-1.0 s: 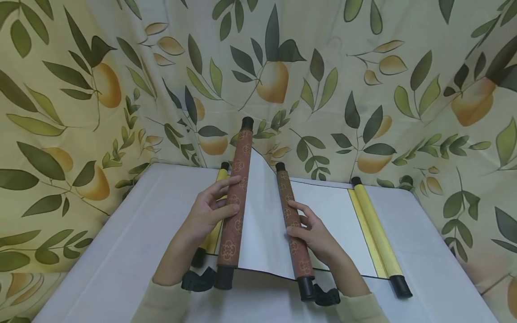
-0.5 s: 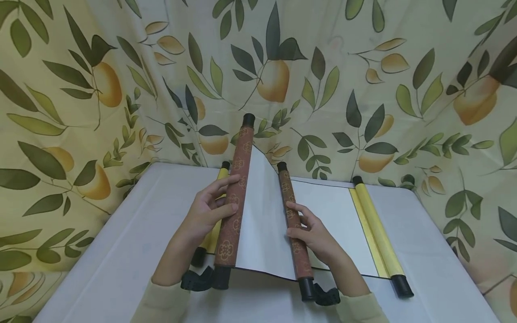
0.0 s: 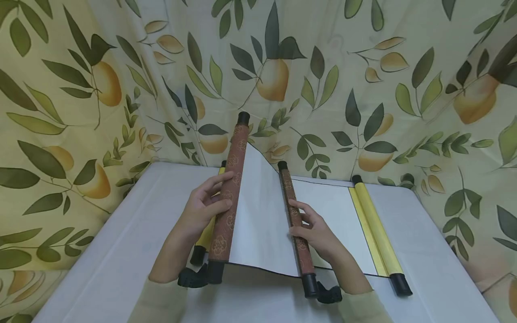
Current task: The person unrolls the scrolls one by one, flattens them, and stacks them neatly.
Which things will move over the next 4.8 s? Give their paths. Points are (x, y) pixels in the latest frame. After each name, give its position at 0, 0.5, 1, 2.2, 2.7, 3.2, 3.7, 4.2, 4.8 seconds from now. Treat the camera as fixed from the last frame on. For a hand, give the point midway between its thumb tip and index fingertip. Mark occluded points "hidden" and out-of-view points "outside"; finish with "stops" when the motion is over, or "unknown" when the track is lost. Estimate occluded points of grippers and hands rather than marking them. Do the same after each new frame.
red-brown patterned scroll: (261, 214) (271, 216) (274, 218) (277, 215) (277, 215) (282, 217) stops
left hand: (241, 189) (246, 192) (245, 192) (246, 191) (248, 193) (252, 204) (246, 206) (243, 209) (239, 209)
right hand: (298, 216) (312, 217) (317, 217) (326, 215) (331, 213) (339, 211) (341, 210) (344, 209) (347, 210)

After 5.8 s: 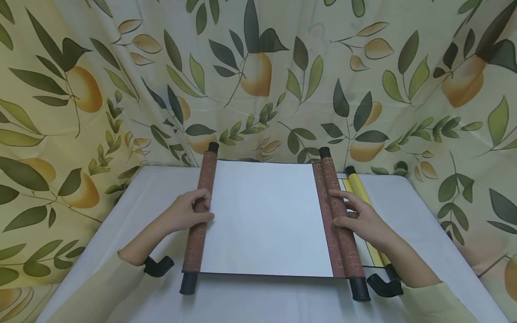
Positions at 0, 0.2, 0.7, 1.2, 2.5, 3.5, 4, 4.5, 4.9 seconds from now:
left hand: (220, 211) (218, 210) (217, 211) (214, 208) (204, 208) (202, 208) (199, 207) (196, 208) (193, 211)
right hand: (340, 204) (340, 204) (343, 205) (343, 205) (346, 206) (351, 208) (355, 208) stops

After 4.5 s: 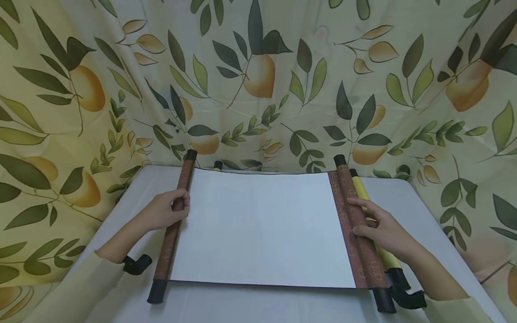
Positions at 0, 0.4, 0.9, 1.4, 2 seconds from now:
left hand: (197, 209) (195, 212) (188, 211) (187, 211) (189, 204)

